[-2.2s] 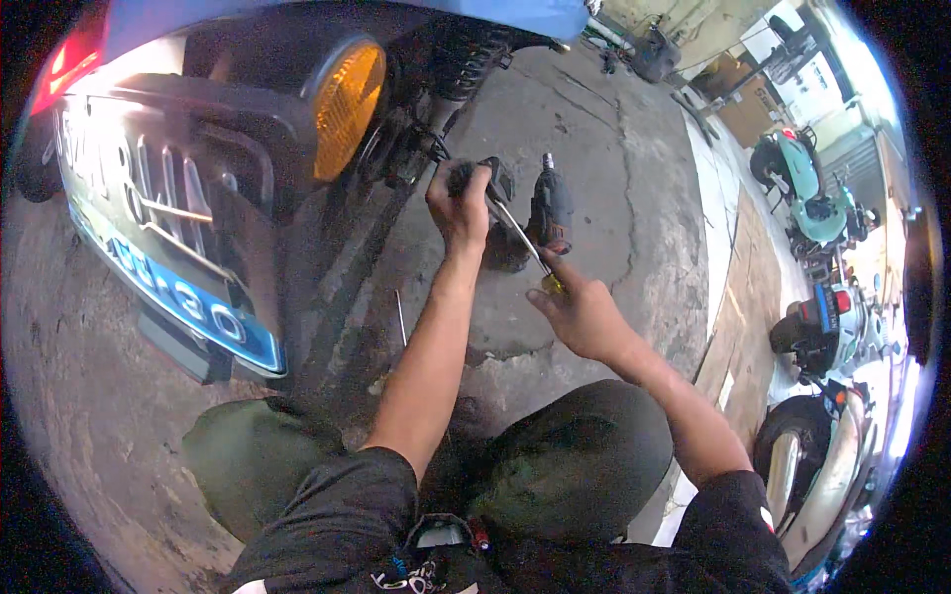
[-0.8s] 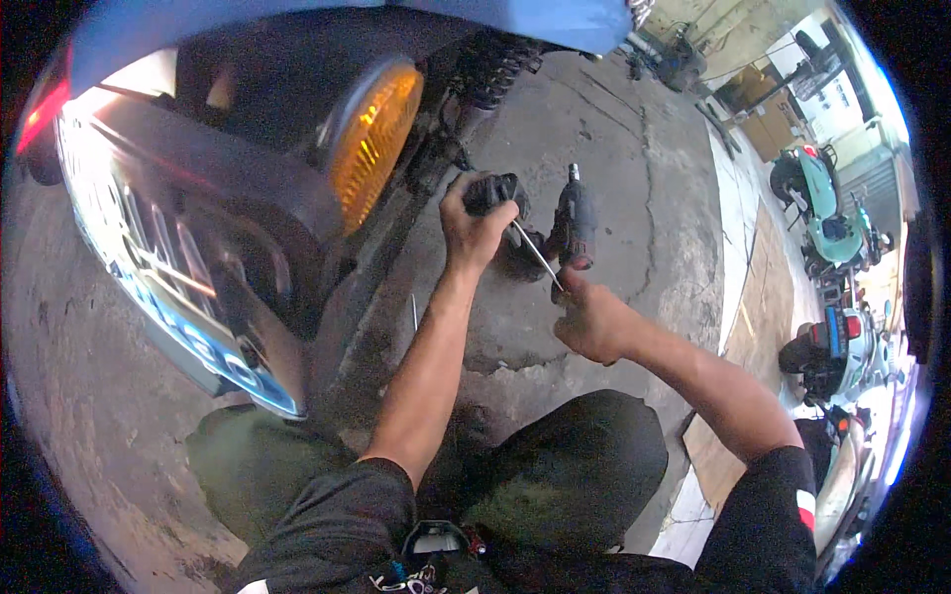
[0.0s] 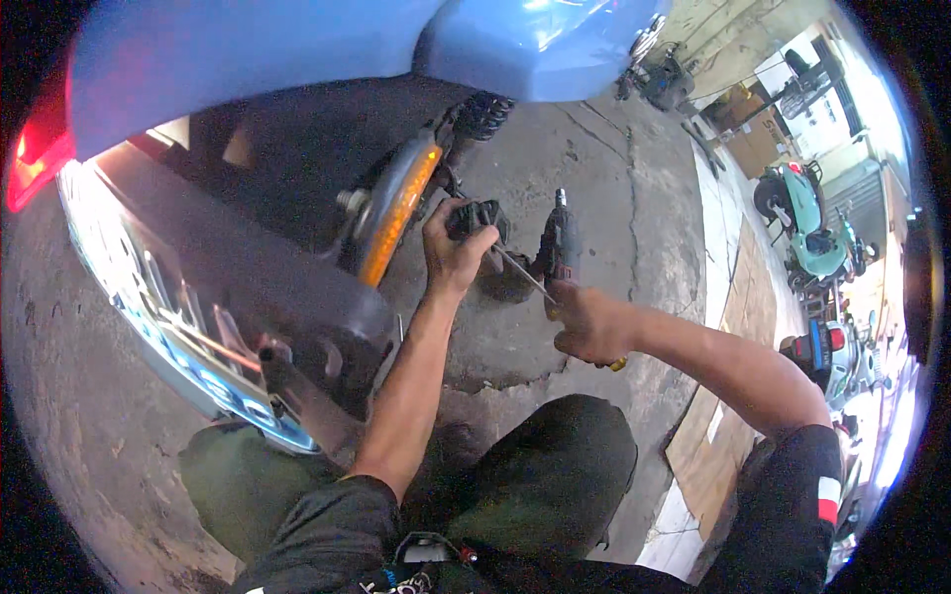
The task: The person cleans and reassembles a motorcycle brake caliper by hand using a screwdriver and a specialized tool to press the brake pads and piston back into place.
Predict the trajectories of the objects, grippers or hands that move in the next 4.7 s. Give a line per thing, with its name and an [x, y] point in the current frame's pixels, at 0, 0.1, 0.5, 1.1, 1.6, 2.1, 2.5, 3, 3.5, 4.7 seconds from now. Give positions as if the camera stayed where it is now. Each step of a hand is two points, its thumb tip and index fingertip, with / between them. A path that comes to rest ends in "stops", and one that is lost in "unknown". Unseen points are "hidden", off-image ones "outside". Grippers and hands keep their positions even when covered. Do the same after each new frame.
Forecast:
black brake caliper: [475, 221] [475, 221] [485, 225] [496, 234] [432, 256] [435, 252] [456, 244] [450, 240] [455, 246] [452, 254]
yellow-handled screwdriver: [551, 298] [548, 297] [549, 312] [494, 369] [487, 350] [500, 348] stops
silver L-shaped hex key: [401, 328] [401, 328] [401, 328] [401, 328] [401, 328] [441, 309] [480, 289] [489, 270] hidden [516, 263]
left hand: [490, 230]/[482, 214] [489, 230]/[481, 213] [498, 226]/[491, 216] [466, 205]/[482, 202] [396, 221]/[449, 207] [410, 225]/[441, 224] [428, 225]/[452, 221] [418, 214]/[435, 210] [428, 218]/[445, 215] [421, 222]/[442, 215]
right hand: [563, 343]/[559, 317] [564, 341]/[559, 314] [552, 358]/[552, 334] [494, 390]/[501, 365] [487, 373]/[493, 348] [397, 339]/[401, 331] [484, 296]/[483, 297] [499, 258]/[497, 253] [497, 257]/[495, 252] [513, 251]/[512, 259]

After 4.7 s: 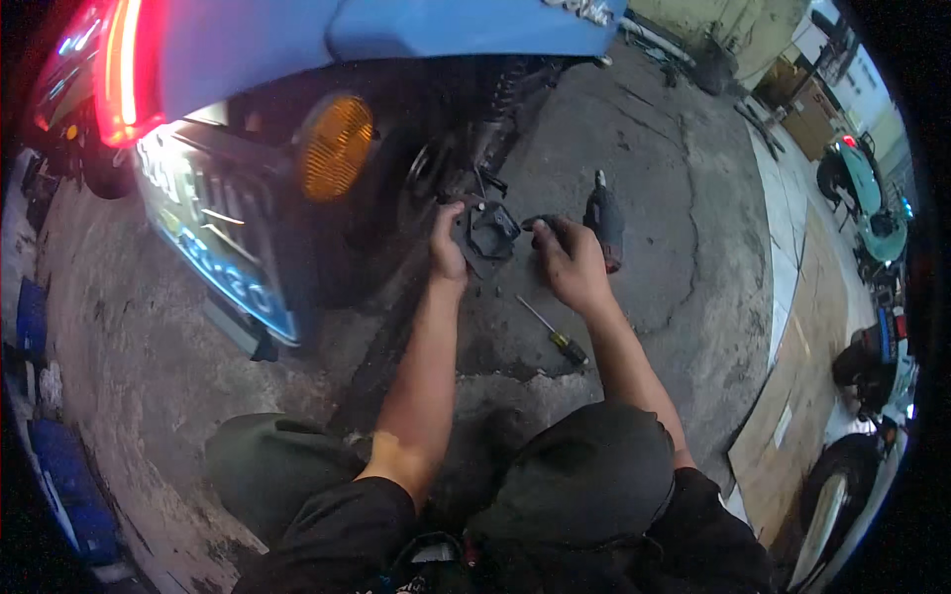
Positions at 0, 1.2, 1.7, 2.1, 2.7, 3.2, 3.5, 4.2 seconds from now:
silver L-shaped hex key: [535, 230] [542, 291] [503, 214] [502, 227] [509, 235] [506, 269] hidden hidden
left hand: [455, 205]/[475, 199] [499, 224]/[493, 206] [449, 203]/[475, 196] [445, 204]/[472, 205] [446, 209]/[470, 205] [453, 210]/[477, 202] [448, 215]/[469, 206] [446, 217]/[470, 205]
right hand: [538, 224]/[542, 235] [536, 223]/[535, 239] [510, 211]/[532, 220] [524, 238]/[527, 226] [539, 248]/[540, 233] [514, 313]/[517, 305] [501, 289]/[488, 272] [499, 304]/[496, 304]

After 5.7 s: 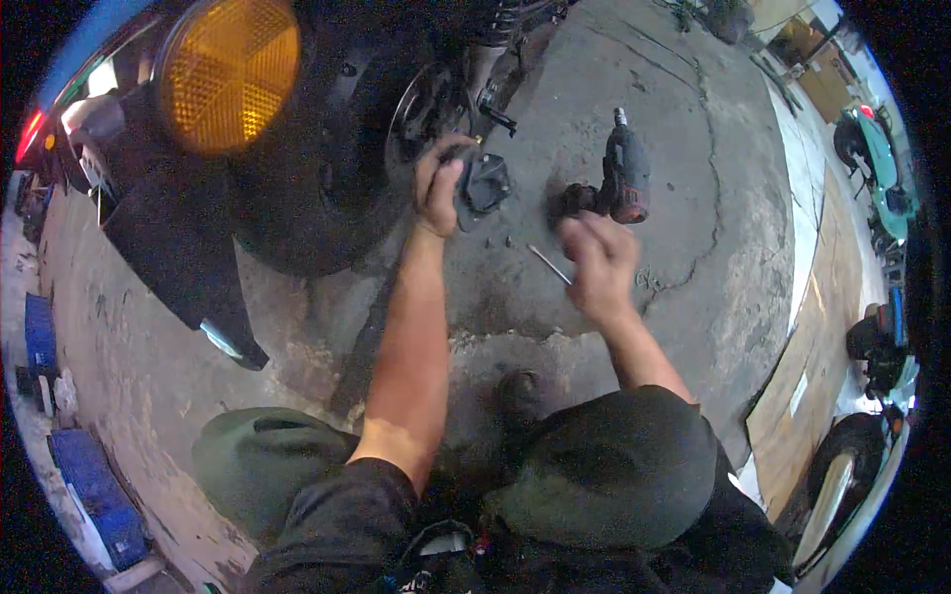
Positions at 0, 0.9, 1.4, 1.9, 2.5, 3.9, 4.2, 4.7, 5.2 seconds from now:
black brake caliper: [483, 184] [494, 184] [495, 183] [490, 183] [489, 182] [499, 181] [504, 178] [488, 188] [484, 182]
silver L-shaped hex key: hidden [532, 187] [544, 165] [529, 171] [582, 181] [549, 184] [556, 179] [547, 190] [546, 174]
left hand: [458, 165]/[478, 151] [467, 163]/[485, 144] [465, 161]/[485, 145] [462, 161]/[482, 144] [455, 161]/[480, 146] [463, 166]/[488, 155] [465, 161]/[492, 147] [453, 166]/[489, 153] [419, 166]/[454, 153]
right hand: [570, 219]/[570, 237] [530, 196]/[538, 187] [546, 181]/[554, 184] [539, 181]/[545, 198] [628, 175]/[598, 171] [599, 190]/[587, 174] [603, 196]/[599, 156] [601, 179]/[587, 156] [582, 201]/[568, 182]

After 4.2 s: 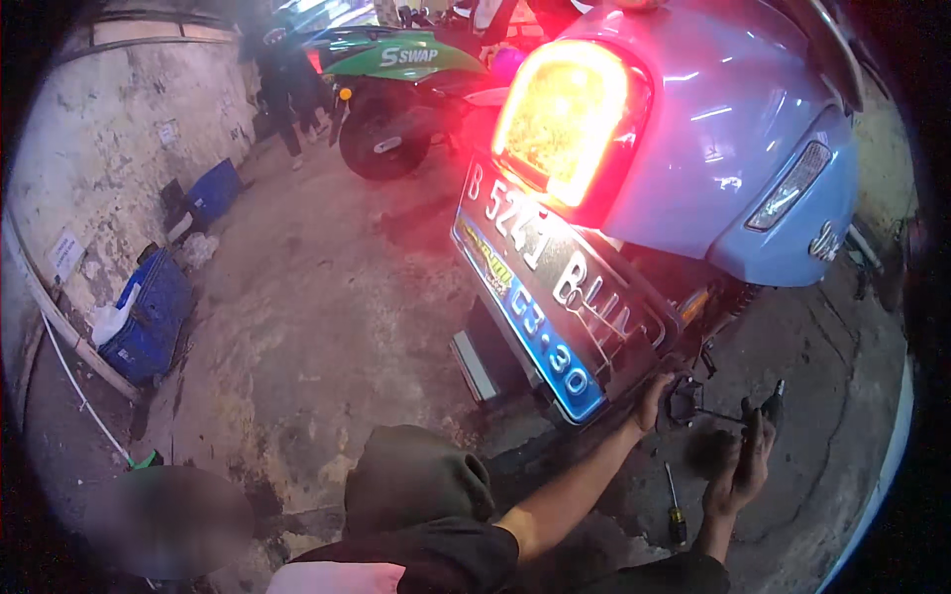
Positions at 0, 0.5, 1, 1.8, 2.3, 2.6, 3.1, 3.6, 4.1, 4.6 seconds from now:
black brake caliper: [682, 401] [668, 403] [668, 397] [673, 396] [674, 399] [674, 399] [660, 391] [663, 392] stops
silver L-shaped hex key: [721, 416] [711, 421] [718, 410] [729, 413] [719, 415] [729, 417] [795, 401] [740, 436] [699, 457] [751, 393]
small metal caliper pin: hidden hidden hidden hidden hidden hidden [753, 398] [662, 456] [609, 480] [609, 480]
left hand: [665, 376]/[686, 374] [656, 375]/[682, 378] [636, 363]/[660, 365] [656, 366]/[677, 366] [658, 366]/[680, 367] [659, 367]/[680, 367] [642, 358]/[668, 366] [647, 354]/[675, 364] [645, 356]/[672, 365] [654, 359]/[676, 363]
right hand: [740, 436]/[750, 410] [744, 426]/[743, 408] [728, 435]/[727, 420] [775, 423]/[763, 395] [740, 428]/[745, 399] [721, 420]/[727, 407] [769, 403]/[771, 406] [660, 463]/[661, 465] [681, 457]/[687, 456] [726, 405]/[737, 386]

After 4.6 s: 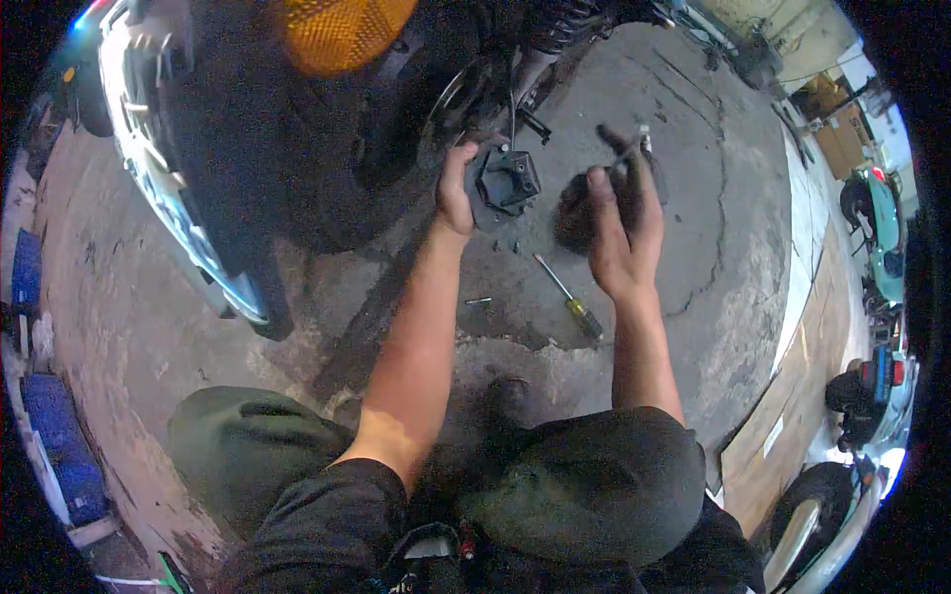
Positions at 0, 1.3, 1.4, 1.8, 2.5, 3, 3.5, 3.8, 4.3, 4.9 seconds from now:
black brake caliper: [504, 183] [519, 184] [517, 183] [512, 186] [465, 169] [466, 178] [477, 173] [501, 189] [528, 189] [528, 182]
silver L-shaped hex key: [627, 153] [549, 191] [555, 189] [556, 199] hidden hidden hidden [566, 200] [569, 190] [593, 147]
left hand: [465, 143]/[499, 140] [481, 151]/[509, 148] [479, 150]/[507, 151] [468, 153]/[504, 144] [452, 157]/[477, 147] [433, 155]/[458, 145] [466, 160]/[486, 149] [476, 160]/[497, 151] [513, 162]/[521, 148] [521, 161]/[526, 151]
right hand: [594, 175]/[601, 147] [548, 208]/[551, 185] [553, 208]/[551, 188] [562, 226]/[555, 215] [474, 222]/[498, 205] [513, 159]/[518, 156] [536, 148]/[537, 150] [568, 237]/[579, 235] [593, 232]/[594, 228] [617, 163]/[605, 172]

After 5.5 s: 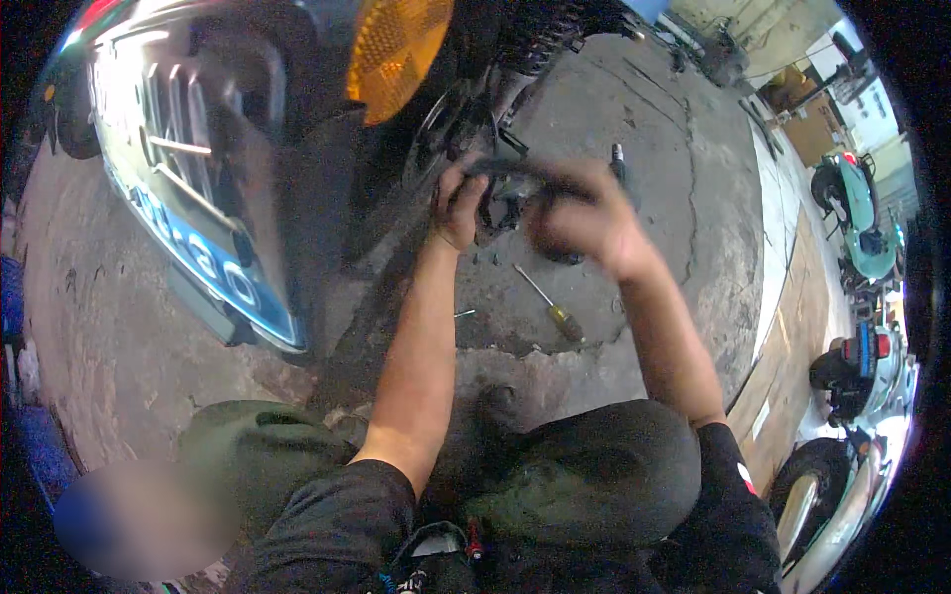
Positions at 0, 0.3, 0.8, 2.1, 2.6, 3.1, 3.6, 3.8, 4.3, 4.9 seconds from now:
black brake caliper: [499, 205] [517, 201] [520, 201] [505, 201] [507, 203] [497, 200] [481, 198] [506, 196] [496, 197] [501, 185]
silver L-shaped hex key: [561, 190] [557, 202] [577, 202] [540, 271] [548, 256] [508, 236] [622, 262] [528, 310] [496, 349] hidden
small metal caliper pin: hidden hidden hidden hidden hidden hidden hidden [538, 273] [479, 286] [479, 286]
small flat metal clip: hidden hidden hidden hidden hidden hidden hidden hidden [522, 293] [690, 225]
left hand: [487, 181]/[497, 170] [496, 177]/[504, 166] [491, 175]/[504, 164] [486, 175]/[500, 166] [489, 178]/[511, 167] [479, 167]/[497, 166] [445, 169]/[471, 165] [463, 165]/[490, 161] [451, 164]/[489, 159] [454, 153]/[488, 150]
right hand: [540, 241]/[527, 217] [574, 247]/[567, 228] [582, 226]/[582, 218] [531, 202]/[545, 208] [541, 206]/[550, 206] [526, 195]/[534, 198] [603, 219]/[597, 237] [532, 263]/[529, 275] [513, 303]/[513, 299] [665, 214]/[667, 198]

